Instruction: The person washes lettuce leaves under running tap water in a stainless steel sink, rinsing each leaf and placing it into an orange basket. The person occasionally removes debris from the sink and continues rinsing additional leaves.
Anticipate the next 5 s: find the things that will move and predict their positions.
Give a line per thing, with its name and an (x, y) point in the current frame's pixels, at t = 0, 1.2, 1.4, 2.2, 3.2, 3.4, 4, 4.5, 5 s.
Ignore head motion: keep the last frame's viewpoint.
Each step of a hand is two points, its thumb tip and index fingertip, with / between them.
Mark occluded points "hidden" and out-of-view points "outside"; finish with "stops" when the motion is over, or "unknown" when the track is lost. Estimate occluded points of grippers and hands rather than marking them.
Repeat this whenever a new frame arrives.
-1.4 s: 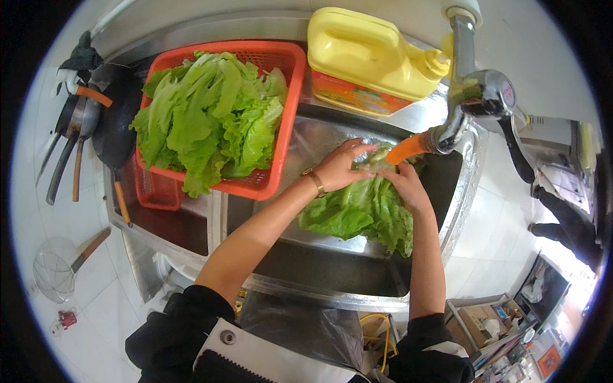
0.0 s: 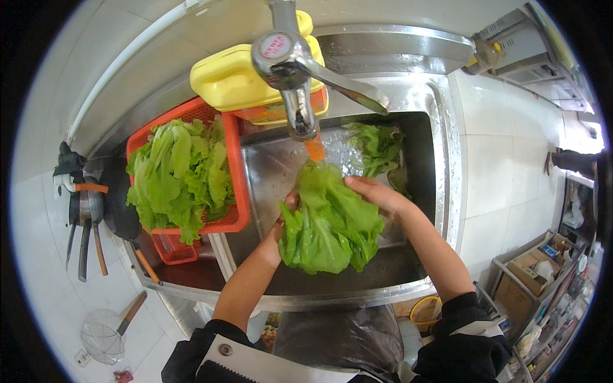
head of green lettuce: (329, 220) (274, 252) (272, 251) (279, 264) (279, 263) (279, 265) (286, 268) (293, 265) (302, 257)
long lettuce leaf: hidden (331, 205) (334, 202) (317, 176) (393, 205) (379, 186) (330, 176) (340, 174) (372, 172)
left hand: (305, 177)/(330, 179) (241, 231)/(266, 229) (241, 231)/(268, 228) (248, 243)/(271, 239) (246, 243)/(266, 237) (250, 245)/(268, 238) (252, 245)/(276, 238) (257, 243)/(278, 238) (263, 237)/(281, 229)
right hand: (344, 179)/(342, 183) (339, 229)/(337, 224) (337, 219)/(335, 215) (319, 171)/(321, 159) (391, 216)/(390, 208) (375, 197)/(381, 187) (326, 166)/(322, 157) (342, 167)/(338, 158) (357, 164)/(360, 153)

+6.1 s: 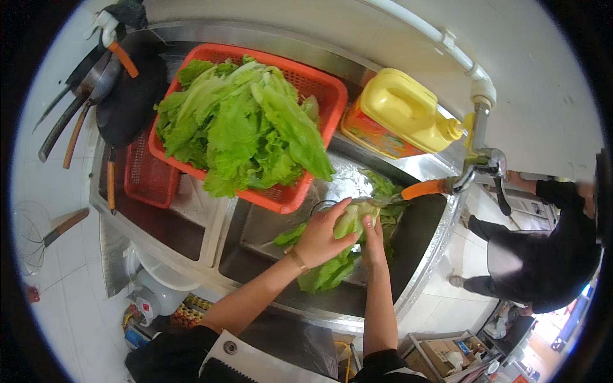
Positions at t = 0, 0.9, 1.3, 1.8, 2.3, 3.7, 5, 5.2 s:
head of green lettuce: (335, 247) (359, 247) (360, 252) (362, 269) (360, 295) (373, 247) (352, 263) (357, 266)
left hand: (350, 229)/(340, 196) (366, 218)/(362, 196) (379, 220)/(375, 199) (370, 228)/(363, 228) (357, 212)/(360, 198) (343, 219)/(350, 189) (359, 218)/(348, 207) (362, 222)/(350, 217)
right hand: (361, 217)/(362, 205) (387, 221)/(378, 207) (390, 229)/(378, 205) (370, 251)/(369, 228) (385, 271)/(372, 250) (394, 227)/(379, 213) (371, 244)/(362, 222) (376, 243)/(365, 227)

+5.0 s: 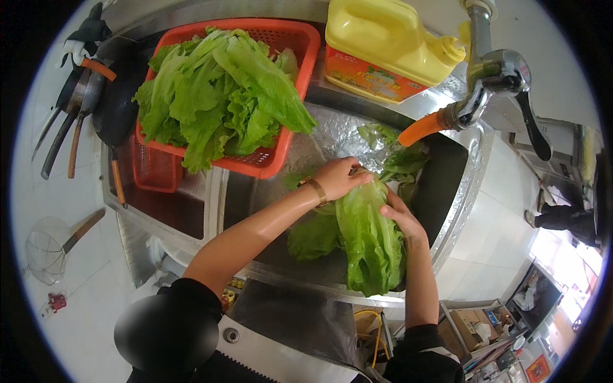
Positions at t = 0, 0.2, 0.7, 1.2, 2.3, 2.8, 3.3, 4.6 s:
head of green lettuce: (364, 230) (370, 233) (394, 248) (404, 257) (351, 153) (325, 146) (317, 161) (305, 196)
left hand: (368, 178)/(356, 166) (373, 183)/(360, 177) (383, 194)/(377, 200) (403, 191)/(393, 185) (334, 143)/(344, 144) (317, 144)/(326, 145) (313, 159)/(328, 162) (308, 183)/(329, 181)
right hand: (381, 207)/(374, 182) (389, 205)/(378, 188) (409, 212)/(395, 205) (428, 224)/(408, 217) (408, 152)/(397, 149) (397, 175)/(408, 161) (416, 170)/(419, 164) (369, 173)/(361, 184)

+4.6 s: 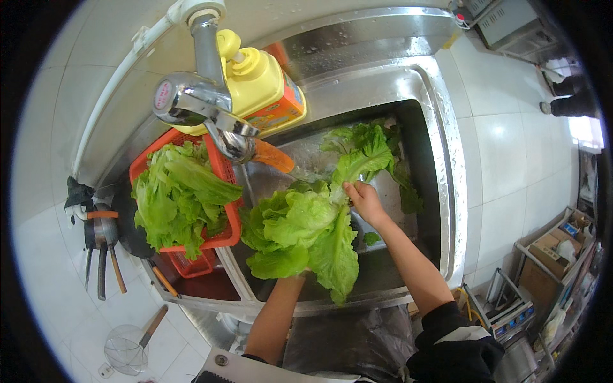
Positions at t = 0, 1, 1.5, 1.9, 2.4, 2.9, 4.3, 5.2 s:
head of green lettuce: (299, 232) (366, 268) (391, 212) (356, 254) (358, 258) (373, 250) (361, 224) (323, 181)
dark green lettuce leaf: (362, 158) (335, 176) (335, 176) (335, 176) (335, 176) (335, 176) (335, 176) hidden
broad lettuce leaf: hidden hidden (305, 221) (309, 205) (319, 216) (329, 225) (297, 159) (170, 211)
left hand: (295, 221)/(315, 207) (344, 230)/(354, 199) (333, 213)/(320, 205) (326, 201)/(318, 192) (311, 246)/(312, 237) (316, 238)/(314, 236) (307, 162)/(308, 157) (226, 190)/(212, 162)
right hand: (349, 180)/(350, 191) (369, 240)/(361, 218) (390, 183)/(389, 166) (346, 233)/(342, 217) (329, 265)/(313, 252) (337, 256)/(330, 245) (377, 192)/(376, 172) (341, 167)/(350, 153)

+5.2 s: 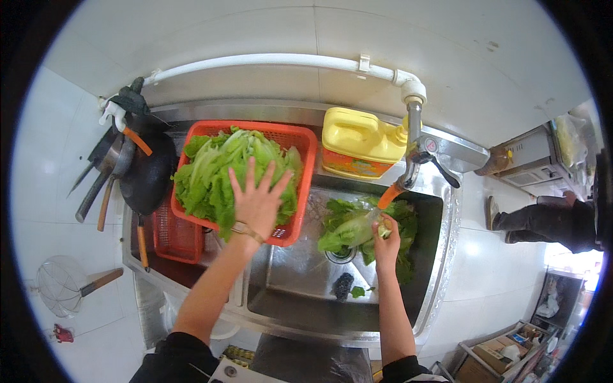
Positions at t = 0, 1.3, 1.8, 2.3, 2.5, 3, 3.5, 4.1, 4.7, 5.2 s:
head of green lettuce: (354, 230) (370, 233) (366, 268) (371, 289) (371, 293) (349, 256) (363, 253) (359, 248) (373, 252) (386, 258)
left hand: (287, 199)/(291, 171) (361, 245)/(360, 228) (364, 250)/(363, 248) (341, 252)/(341, 251) (356, 248)/(359, 238) (367, 228)/(366, 225) (362, 234)/(355, 209) (353, 235)/(355, 207) (377, 259)/(374, 227) (355, 234)/(352, 225)
right hand: (374, 224)/(382, 218) (378, 244)/(387, 231) (377, 255)/(375, 242) (362, 273)/(358, 270) (368, 280)/(362, 269) (384, 228)/(378, 223) (381, 222)/(374, 220) (375, 231)/(374, 217) (393, 257)/(384, 226) (419, 258)/(410, 227)

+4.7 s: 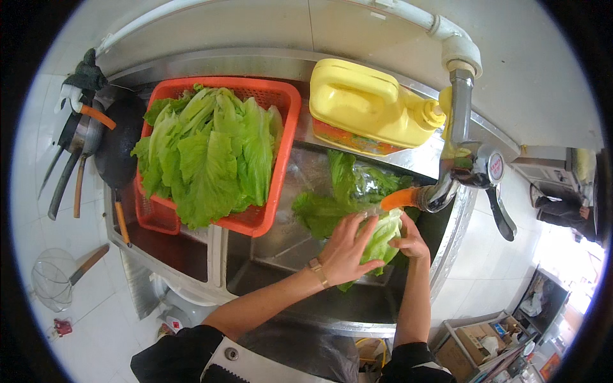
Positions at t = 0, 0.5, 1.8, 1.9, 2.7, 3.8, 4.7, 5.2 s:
head of green lettuce: (369, 239) (382, 244) (356, 246) (349, 247) (314, 266) (355, 252) (316, 251) (309, 251)
left hand: (372, 250)/(373, 214) (350, 213)/(348, 199) (363, 230)/(360, 192) (356, 222)/(356, 195) (340, 254)/(357, 232) (361, 286)/(397, 259) (330, 275)/(340, 258) (333, 276)/(341, 265)
right hand: (391, 246)/(385, 207) (420, 251)/(414, 211) (375, 215)/(375, 200) (371, 217)/(371, 202) (357, 252)/(349, 226) (379, 275)/(377, 295) (351, 289)/(358, 276) (351, 283)/(359, 275)

